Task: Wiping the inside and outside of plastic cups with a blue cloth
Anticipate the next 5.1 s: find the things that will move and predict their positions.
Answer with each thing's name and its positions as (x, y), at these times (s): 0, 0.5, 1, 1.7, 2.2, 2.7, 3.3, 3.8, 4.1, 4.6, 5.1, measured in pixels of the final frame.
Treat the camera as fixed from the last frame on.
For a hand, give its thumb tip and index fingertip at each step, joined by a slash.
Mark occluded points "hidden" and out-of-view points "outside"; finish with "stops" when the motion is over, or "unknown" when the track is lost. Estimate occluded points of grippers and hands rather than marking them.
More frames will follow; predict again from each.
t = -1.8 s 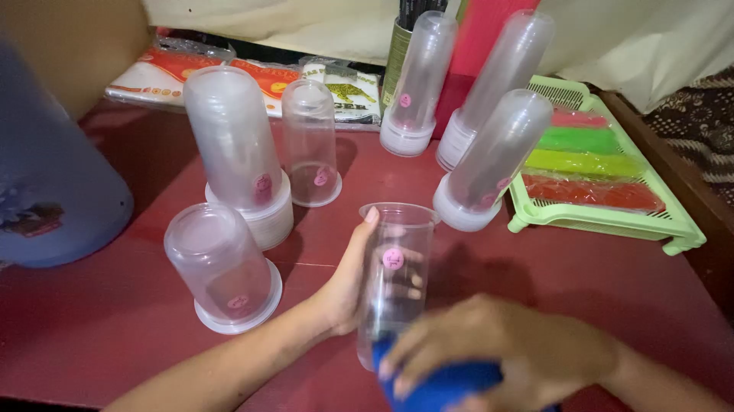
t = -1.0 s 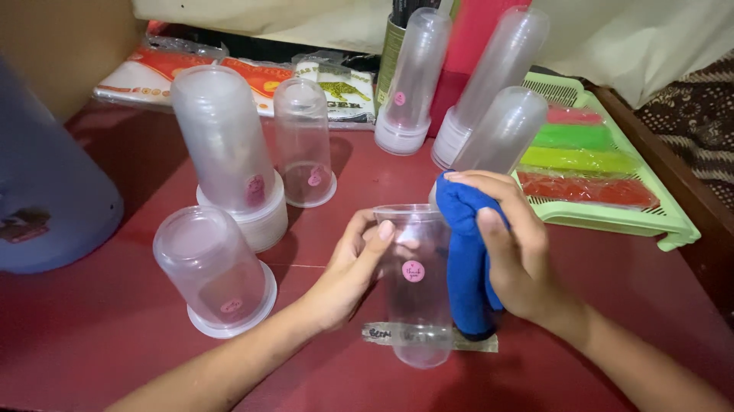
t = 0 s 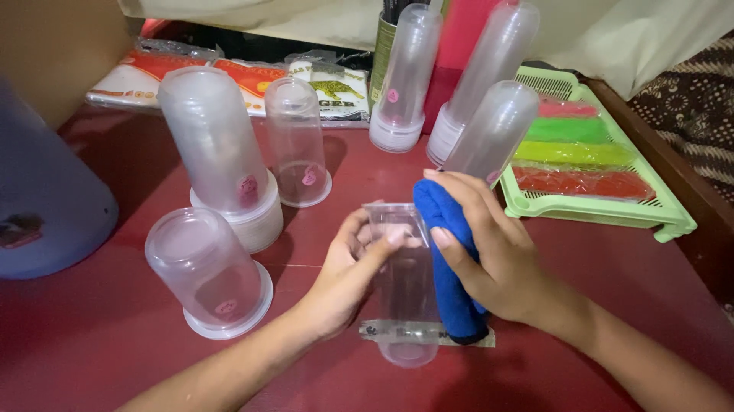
clear plastic cup with pink sticker: (406, 284) (392, 274) (396, 273) (405, 237) (411, 251) (399, 247) (398, 254) (400, 243) (401, 236) (400, 272) (384, 278)
blue cloth with black trim: (452, 259) (454, 260) (463, 259) (466, 235) (476, 235) (465, 250) (468, 253) (468, 247) (462, 254) (467, 248) (481, 226)
left hand: (397, 234)/(391, 205) (368, 215)/(386, 221) (410, 257)/(390, 205) (432, 284)/(386, 195) (421, 286)/(403, 203) (432, 297)/(384, 190) (415, 300)/(386, 194) (422, 298)/(381, 195) (421, 284)/(382, 189) (393, 292)/(397, 205) (353, 254)/(385, 196)
right hand: (439, 232)/(434, 176) (444, 232)/(437, 190) (459, 236)/(444, 188) (460, 249)/(458, 204) (471, 262)/(459, 210) (449, 310)/(440, 254) (470, 322)/(450, 264) (458, 299)/(446, 252) (442, 302)/(440, 263) (472, 298)/(454, 235) (478, 226)/(473, 176)

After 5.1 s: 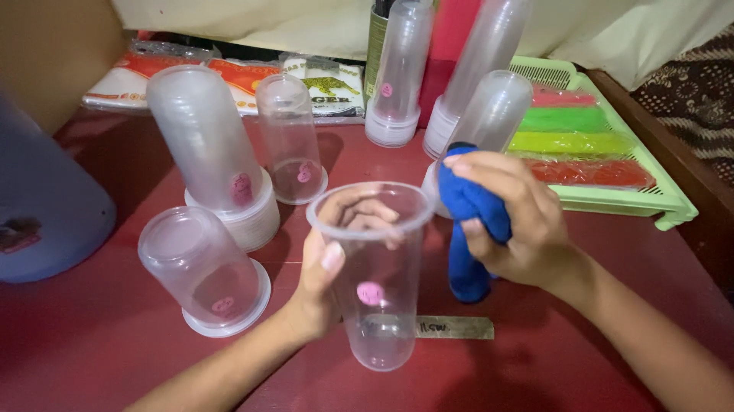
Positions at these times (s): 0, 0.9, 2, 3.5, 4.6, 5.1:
blue cloth with black trim: (473, 220) (427, 253) (414, 269) (400, 255) stops
left hand: (342, 251)/(377, 192) (351, 207)/(400, 218) (373, 223)/(384, 227) (348, 201)/(422, 214) (353, 198)/(413, 223) (356, 207)/(427, 230)
right hand: (469, 220)/(464, 170) (443, 319)/(427, 273) (402, 303)/(404, 284) (397, 314)/(368, 268) (398, 312)/(372, 271) (401, 326)/(375, 270)

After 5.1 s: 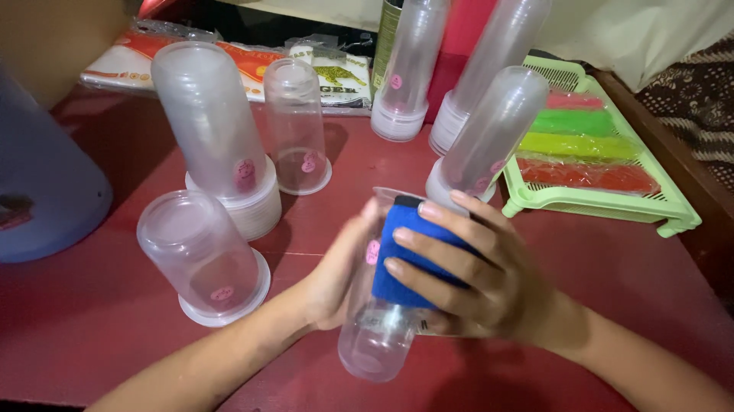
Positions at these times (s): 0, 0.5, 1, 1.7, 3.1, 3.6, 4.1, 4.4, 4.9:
clear plastic cup with pink sticker: (389, 284) (388, 277) (386, 261) (364, 237) (386, 235) (384, 236) (390, 230) (386, 232) (386, 217)
blue cloth with black trim: (420, 254) (423, 251) (429, 222) (404, 286) (423, 289) (404, 280) (412, 276) (404, 280) (403, 269)
left hand: (373, 201)/(442, 227) (390, 215)/(400, 205) (372, 198)/(385, 193) (323, 171)/(392, 202) (342, 190)/(411, 226) (355, 190)/(418, 210) (368, 204)/(389, 192) (358, 195)/(370, 186) (361, 192)/(380, 192)
right hand: (417, 324)/(393, 266) (418, 307)/(389, 262) (424, 279)/(402, 237) (394, 327)/(379, 305) (396, 346)/(404, 305) (381, 327)/(370, 291) (388, 321)/(383, 289) (370, 328)/(374, 290) (401, 321)/(386, 271)

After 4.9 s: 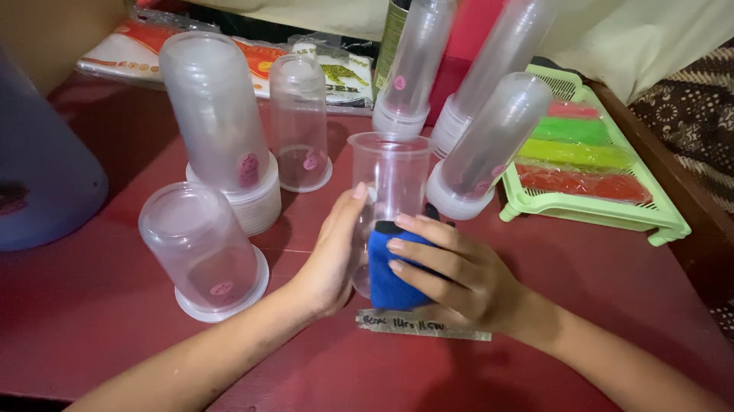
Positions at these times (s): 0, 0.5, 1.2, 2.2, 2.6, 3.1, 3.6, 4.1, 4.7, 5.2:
clear plastic cup with pink sticker: (387, 215) (371, 199) (386, 194) (380, 200) (371, 189) (387, 224) (377, 226) (380, 221) (357, 195) (383, 215)
blue cloth with black trim: (405, 265) (403, 252) (412, 245) (396, 262) (407, 263) (425, 253) (407, 285) (405, 305) (416, 320) (451, 259)
left hand: (363, 189)/(380, 190) (341, 175)/(374, 192) (372, 187)/(373, 178) (372, 186)/(347, 164) (355, 167)/(342, 174) (374, 179)/(394, 214) (349, 186)/(360, 216) (356, 190)/(365, 212) (328, 161)/(350, 195) (368, 182)/(358, 182)
right hand: (402, 317)/(388, 268) (416, 296)/(387, 255) (423, 256)/(395, 252) (403, 281)/(376, 271) (428, 301)/(395, 260) (425, 309)/(407, 262) (380, 312)/(355, 294) (383, 340)/(361, 322) (409, 345)/(391, 309) (445, 248)/(436, 212)

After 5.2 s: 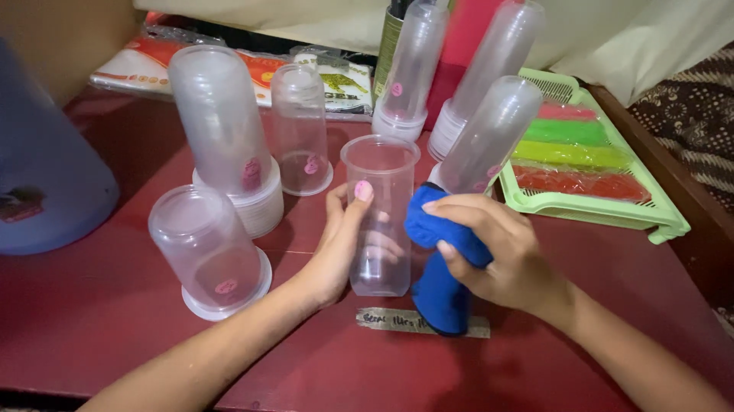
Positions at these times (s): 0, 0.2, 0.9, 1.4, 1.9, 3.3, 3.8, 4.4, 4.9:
clear plastic cup with pink sticker: (381, 216) (375, 218) (359, 202) (353, 190) (351, 189) (369, 188) (389, 209) (399, 199) (396, 207)
blue cloth with black trim: (444, 256) (419, 267) (416, 288) (472, 279) (412, 273) (438, 288) stops
left hand: (364, 185)/(356, 185) (356, 187)/(357, 196) (329, 174)/(374, 213) (325, 168)/(329, 162) (327, 171)/(326, 160) (360, 186)/(334, 158) (385, 207)/(355, 161) (377, 197)/(355, 148) (366, 184)/(370, 172)
right hand: (437, 246)/(428, 211) (412, 284)/(402, 246) (389, 324)/(379, 299) (449, 269)/(432, 250) (394, 304)/(371, 239) (412, 274)/(369, 250) (415, 255)/(379, 253) (439, 229)/(382, 250) (425, 224)/(384, 245)

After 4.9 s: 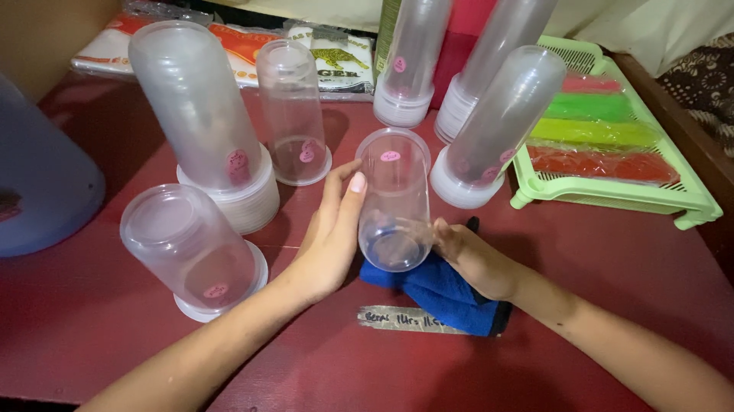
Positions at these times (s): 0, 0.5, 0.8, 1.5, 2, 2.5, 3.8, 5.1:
clear plastic cup with pink sticker: (395, 199) (393, 198) (390, 196) (411, 175) (395, 182) (392, 171) (403, 179) (420, 187)
left hand: (359, 177)/(365, 161) (356, 171)/(362, 164) (364, 185)/(359, 160) (373, 198)/(371, 165) (365, 203)/(379, 184) (368, 200)/(369, 176) (370, 201)/(364, 173) (364, 175)/(349, 130)
right hand: (427, 217)/(383, 240) (426, 222)/(379, 236) (433, 223)/(386, 236) (421, 249)/(394, 216) (412, 261)/(387, 225) (434, 237)/(397, 224) (497, 183)/(424, 208) (515, 175)/(439, 196)

